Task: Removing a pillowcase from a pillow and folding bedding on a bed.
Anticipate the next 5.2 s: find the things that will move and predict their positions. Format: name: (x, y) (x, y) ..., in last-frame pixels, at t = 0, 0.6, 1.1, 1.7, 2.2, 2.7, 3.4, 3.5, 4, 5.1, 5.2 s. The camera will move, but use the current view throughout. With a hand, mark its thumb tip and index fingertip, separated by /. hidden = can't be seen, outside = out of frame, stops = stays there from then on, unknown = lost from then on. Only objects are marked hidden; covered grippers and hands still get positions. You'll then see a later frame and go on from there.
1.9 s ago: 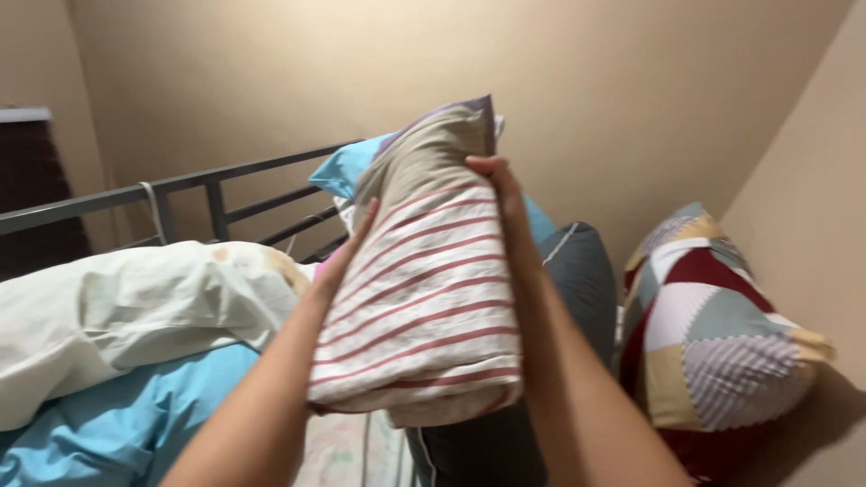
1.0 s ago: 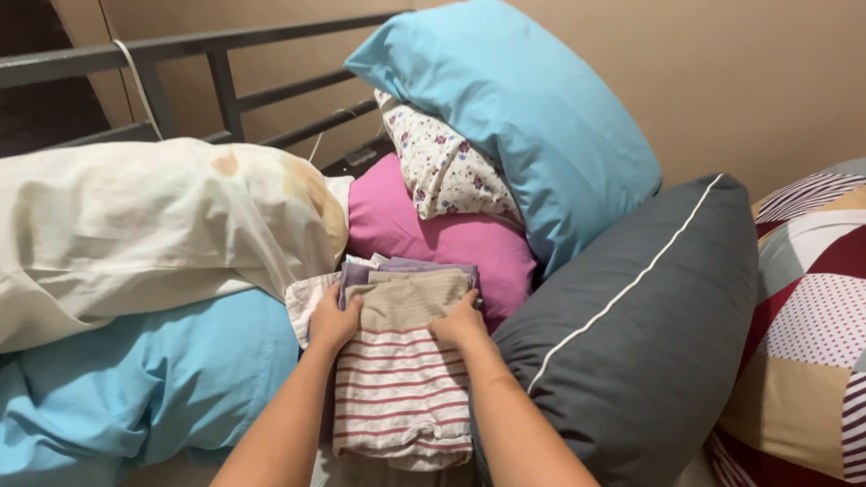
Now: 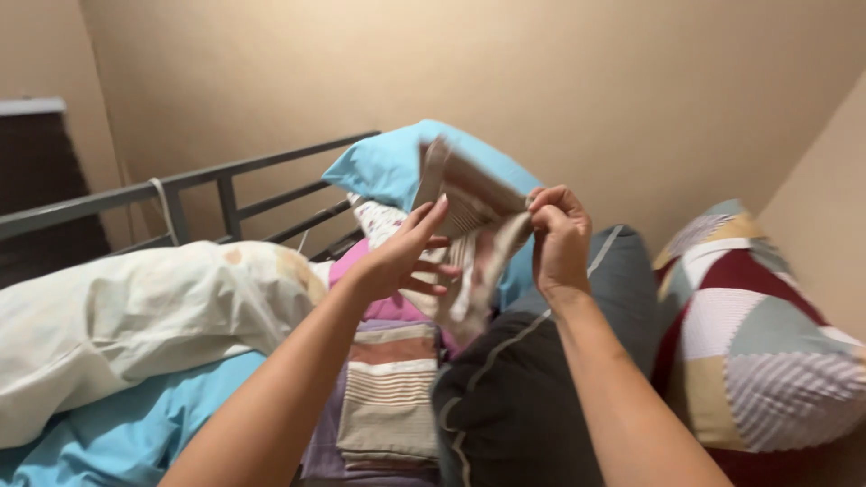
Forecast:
beige and red striped pillowcase: (474, 230) (574, 330) (625, 281) (631, 260) (654, 295) (639, 254) (553, 276) (567, 292) (564, 298) (547, 319) (541, 332)
left hand: (446, 207)/(433, 207) (654, 296)/(631, 299) (552, 214)/(548, 200) (386, 139)/(385, 140) (684, 195)/(640, 171) (641, 156)/(628, 164) (638, 236)/(575, 157) (591, 339)/(570, 217) (515, 375)/(505, 351) (587, 263)/(557, 241) (581, 252)/(528, 230)
right hand: (538, 214)/(544, 203) (670, 261)/(650, 277) (805, 240)/(796, 254) outside (743, 201)/(745, 186) (746, 202)/(761, 158) (644, 238)/(641, 221) (668, 230)/(683, 198) (550, 387)/(550, 349) (569, 302)/(561, 276) (530, 358)/(519, 323)

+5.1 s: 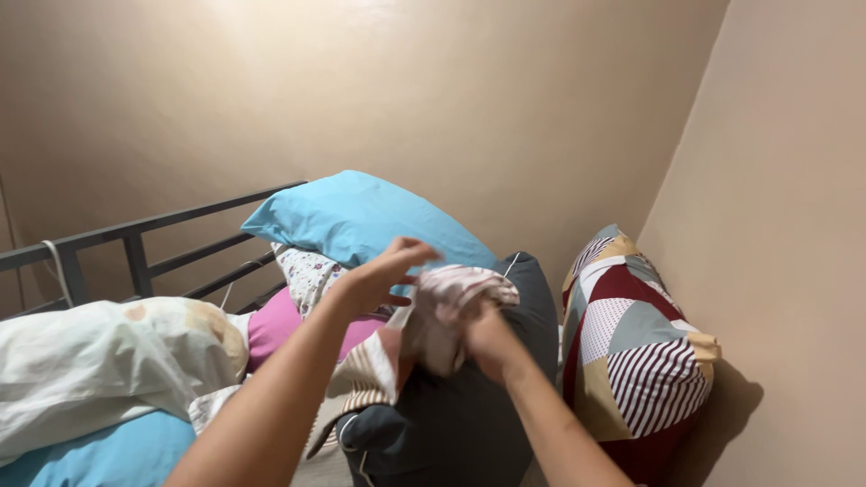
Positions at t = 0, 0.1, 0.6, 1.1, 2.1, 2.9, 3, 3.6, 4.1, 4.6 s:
beige and red striped pillowcase: (426, 325) (425, 337) (419, 361) (414, 376) (386, 287) (435, 306) (434, 306) (463, 315) (473, 315) (476, 314)
left hand: (447, 273)/(436, 261) (450, 268)/(419, 256) (436, 318)/(449, 320) (439, 304)/(442, 306) (396, 180)/(422, 157) (431, 204)/(443, 191) (411, 202)/(418, 185) (428, 245)/(446, 222) (410, 223)/(421, 224) (432, 237)/(439, 222)
right hand: (440, 307)/(438, 288) (411, 357)/(405, 331) (497, 307)/(482, 309) (464, 312)/(450, 294) (530, 217)/(523, 216) (456, 281)/(477, 237) (458, 317)/(469, 309) (514, 233)/(503, 215) (535, 281)/(535, 211) (544, 225)/(523, 204)

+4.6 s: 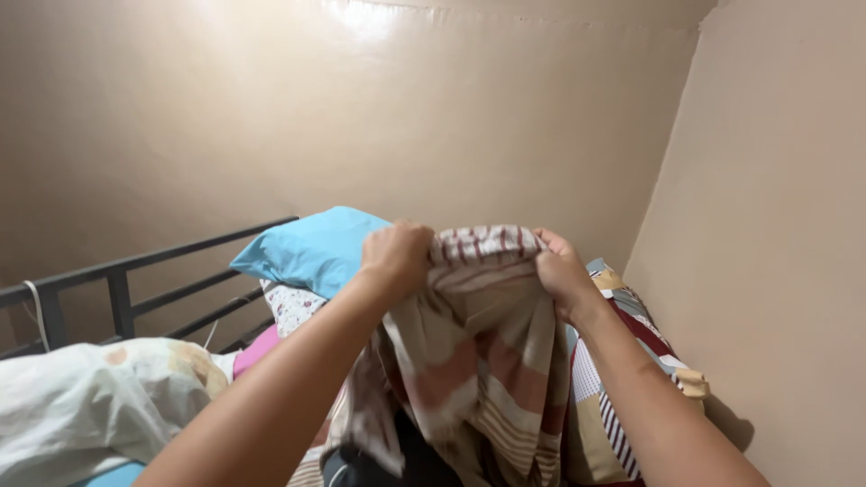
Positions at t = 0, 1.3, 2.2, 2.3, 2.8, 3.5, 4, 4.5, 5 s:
beige and red striped pillowcase: (467, 345) (487, 361) (473, 340) (477, 335) (460, 330) (455, 336) (443, 345) (451, 364) (436, 370)
left hand: (424, 269)/(430, 254) (412, 255)/(413, 249) (406, 272)/(405, 252) (412, 279)/(410, 266) (379, 306)/(388, 254) (410, 251)/(419, 239) (394, 247)/(399, 233) (407, 311)/(417, 270) (366, 294)/(363, 276)
right hand: (530, 258)/(511, 238) (524, 286)/(521, 276) (579, 244)/(570, 241) (584, 241)/(565, 236) (600, 243)/(585, 247) (563, 280)/(543, 259) (536, 321)/(516, 255) (538, 298)/(542, 288) (507, 374)/(513, 355)

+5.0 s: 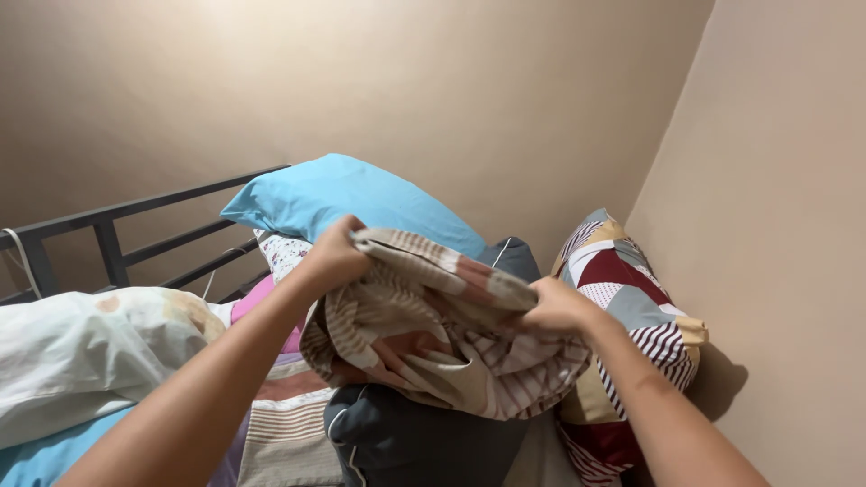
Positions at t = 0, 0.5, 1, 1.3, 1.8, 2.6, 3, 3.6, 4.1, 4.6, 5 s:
beige and red striped pillowcase: (440, 325) (441, 310) (448, 296) (460, 286) (487, 289) (504, 331) (504, 332) (498, 337) (480, 361) (470, 361) (470, 369)
dark gray pillow with white piping: (426, 440) (426, 440) (426, 440) (426, 440) (426, 440) (509, 245) (521, 247) (507, 219) (478, 214) (449, 219) (449, 233)
left hand: (367, 250)/(363, 232) (370, 228)/(374, 215) (353, 220)/(354, 196) (380, 270)/(378, 240) (458, 223)/(449, 203) (507, 292)/(489, 270) (495, 296)/(480, 280) (485, 259)/(471, 255) (458, 284)/(456, 262) (448, 284)/(441, 264) (446, 292)/(444, 270)
right hand: (512, 329)/(518, 309) (517, 305)/(517, 278) (527, 293)/(536, 267) (587, 229)/(586, 216) (569, 260)/(564, 241) (517, 313)/(539, 296) (521, 316)/(541, 311) (532, 297)/(541, 284) (501, 246)/(505, 200) (486, 245)/(493, 212) (504, 251)/(495, 231)

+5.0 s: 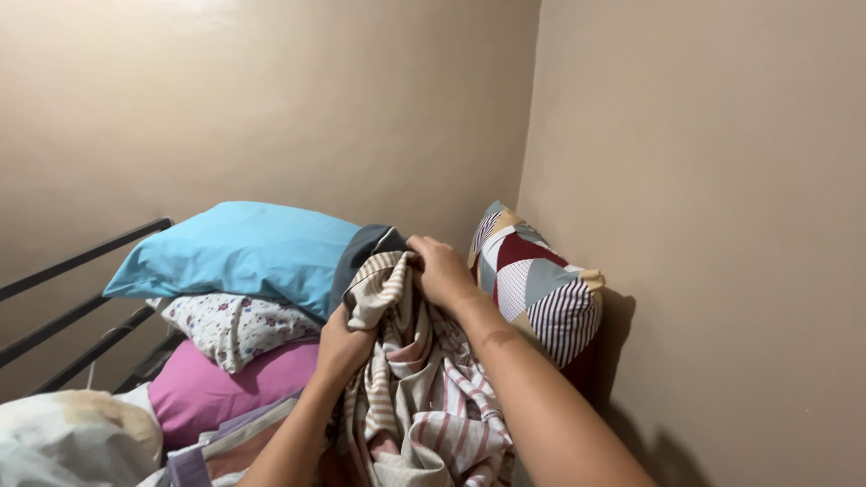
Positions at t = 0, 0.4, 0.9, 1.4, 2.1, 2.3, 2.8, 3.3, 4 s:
beige and red striped pillowcase: (417, 379) (421, 367) (420, 336) (455, 326) (385, 276) (362, 298) (354, 195) (394, 238) (375, 99)
dark gray pillow with white piping: (365, 254) (381, 249) hidden hidden (548, 254) (497, 276) (501, 246) (477, 268) (462, 239)
left hand: (375, 312)/(368, 291) (386, 310)/(379, 283) (389, 217)/(385, 195) (454, 229)/(436, 216) (381, 156)/(371, 140) (354, 200)/(339, 188) (303, 56)/(292, 59) (376, 169)/(357, 118) (355, 115)/(325, 51)
right hand: (420, 259)/(407, 243) (435, 258)/(418, 240) (460, 266)/(455, 250) (494, 258)/(490, 253) (495, 154)/(492, 168) (444, 218)/(449, 224) (406, 249)/(406, 244) (410, 311)/(406, 295) (401, 238)/(409, 241)

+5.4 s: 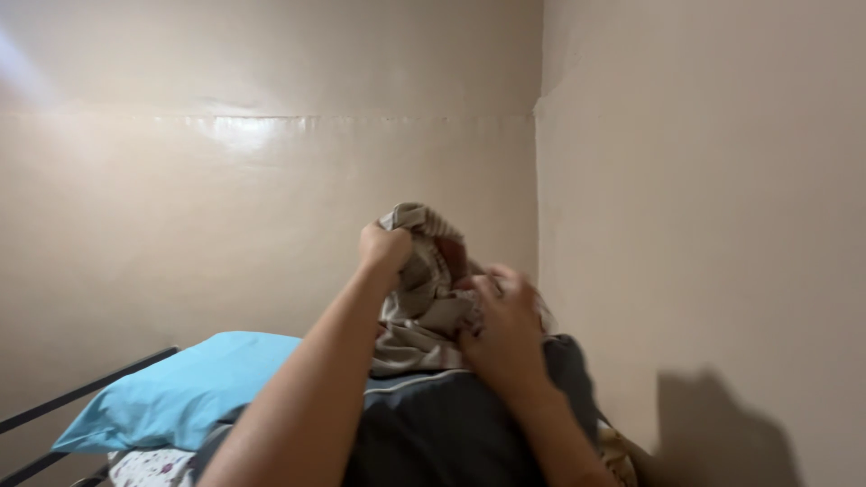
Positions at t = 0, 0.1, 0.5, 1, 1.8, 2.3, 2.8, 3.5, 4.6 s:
beige and red striped pillowcase: (433, 291) (449, 272) (441, 302) (466, 315) (483, 282) (439, 349) (450, 333) (526, 302) (503, 285)
left hand: (402, 243)/(396, 235) (415, 228)/(411, 206) (403, 236)/(410, 242) (431, 323)/(421, 315) (404, 310)/(394, 264) (432, 327)/(435, 322) (418, 301)/(416, 277) (482, 313)/(480, 243) (443, 317)/(470, 266)
right hand: (455, 334)/(464, 284) (441, 338)/(434, 309) (469, 337)/(490, 322) (488, 329)/(489, 310) (612, 266)/(614, 227) (478, 366)/(468, 293) (518, 334)/(514, 305) (648, 221)/(639, 227) (594, 330)/(575, 264)

